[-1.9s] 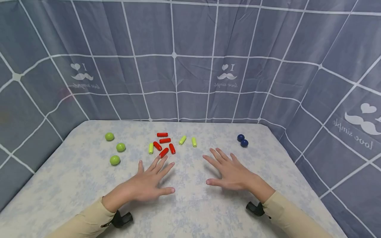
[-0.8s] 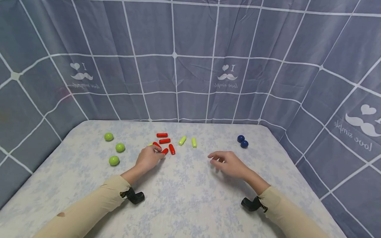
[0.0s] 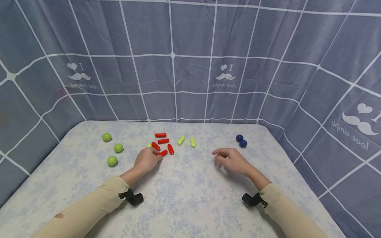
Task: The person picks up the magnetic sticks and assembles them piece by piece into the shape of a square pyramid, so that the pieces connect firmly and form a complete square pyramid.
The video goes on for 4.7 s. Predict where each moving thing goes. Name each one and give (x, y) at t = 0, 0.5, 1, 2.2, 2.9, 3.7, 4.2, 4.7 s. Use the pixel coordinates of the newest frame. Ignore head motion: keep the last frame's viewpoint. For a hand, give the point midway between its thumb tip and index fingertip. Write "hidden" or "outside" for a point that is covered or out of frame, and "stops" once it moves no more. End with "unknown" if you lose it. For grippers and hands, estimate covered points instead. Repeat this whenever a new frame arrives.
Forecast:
red magnetic stick: (163, 154) (161, 158) (163, 161) (171, 166) (174, 166) stops
dark blue magnetic ball: (243, 143) (243, 143) (243, 143) (243, 143) (242, 144) (240, 146) (235, 150) (228, 153)
left hand: (158, 157) (157, 161) (159, 163) (167, 167) (170, 168) stops
right hand: (211, 156) (219, 152) (227, 146) (243, 141) (242, 142) (239, 145) (234, 149) (226, 152)

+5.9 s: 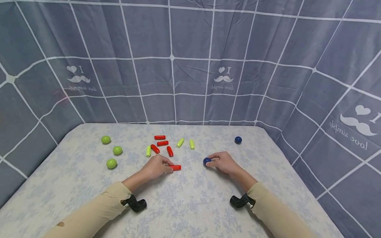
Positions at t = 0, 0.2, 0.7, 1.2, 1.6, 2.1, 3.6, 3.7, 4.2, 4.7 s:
red magnetic stick: (175, 168) (176, 167) (179, 166) (185, 165) stops
dark blue magnetic ball: (207, 162) (205, 162) (200, 163) (197, 164) stops
left hand: (171, 169) (172, 169) (176, 168) (181, 167) (184, 166) (178, 163) (139, 160) (135, 159) (119, 153) (111, 153)
right hand: (205, 161) (202, 162) (197, 163) (194, 164) stops

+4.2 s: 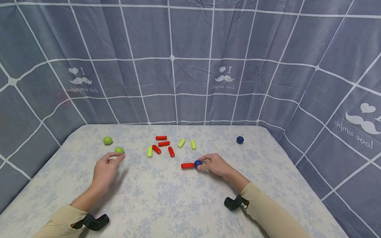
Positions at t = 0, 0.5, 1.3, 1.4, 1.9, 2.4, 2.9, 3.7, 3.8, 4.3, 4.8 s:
green magnetic ball: (113, 164) (113, 164) (112, 164) (113, 164) (114, 164) (118, 163) (123, 162) (138, 162) (140, 163) (151, 164) (163, 167)
left hand: (120, 153) (112, 154) (112, 162) (112, 162) (112, 163) (115, 163) (120, 161) (137, 161) (139, 161) (150, 163) (162, 166)

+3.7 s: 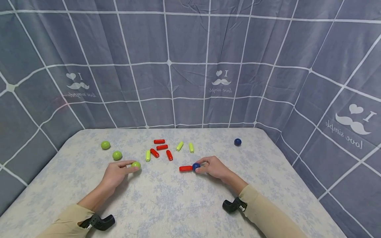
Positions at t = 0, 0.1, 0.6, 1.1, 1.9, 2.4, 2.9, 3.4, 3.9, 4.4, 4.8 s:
red magnetic stick: (186, 169) (186, 168) (186, 168) (186, 169) (186, 168) (185, 169) (187, 170) (191, 171) (196, 173) stops
green magnetic ball: (136, 166) (138, 166) (149, 168) (161, 170) (172, 170) (175, 169) (177, 173) (185, 179) (198, 183) stops
left hand: (135, 165) (137, 165) (148, 166) (160, 170) (172, 169) (175, 169) (177, 174) (184, 182) (194, 187) (196, 187) (196, 184)

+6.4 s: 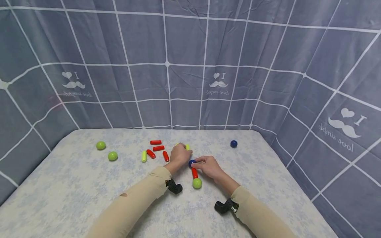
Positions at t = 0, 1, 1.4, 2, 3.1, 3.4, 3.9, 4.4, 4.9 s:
yellow-green magnetic stick: (188, 148) (187, 148) (187, 149) (185, 152) (182, 162) (181, 164) stops
left hand: (187, 150) (184, 151) (183, 151) (183, 154) (179, 164) (178, 167) (181, 167) (181, 166) (173, 164)

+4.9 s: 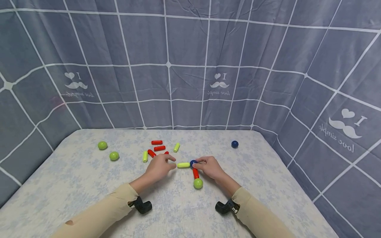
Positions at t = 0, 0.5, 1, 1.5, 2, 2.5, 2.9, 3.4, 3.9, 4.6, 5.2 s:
green magnetic ball: (114, 156) (114, 156) (114, 156) (114, 156) (114, 156) (114, 155) (115, 155) (117, 156) (120, 156) (140, 159) (152, 163)
left hand: (174, 164) (158, 162) (145, 158) (132, 154) (116, 153) (110, 154) (110, 156) (112, 156) (117, 156) (138, 158) (150, 162)

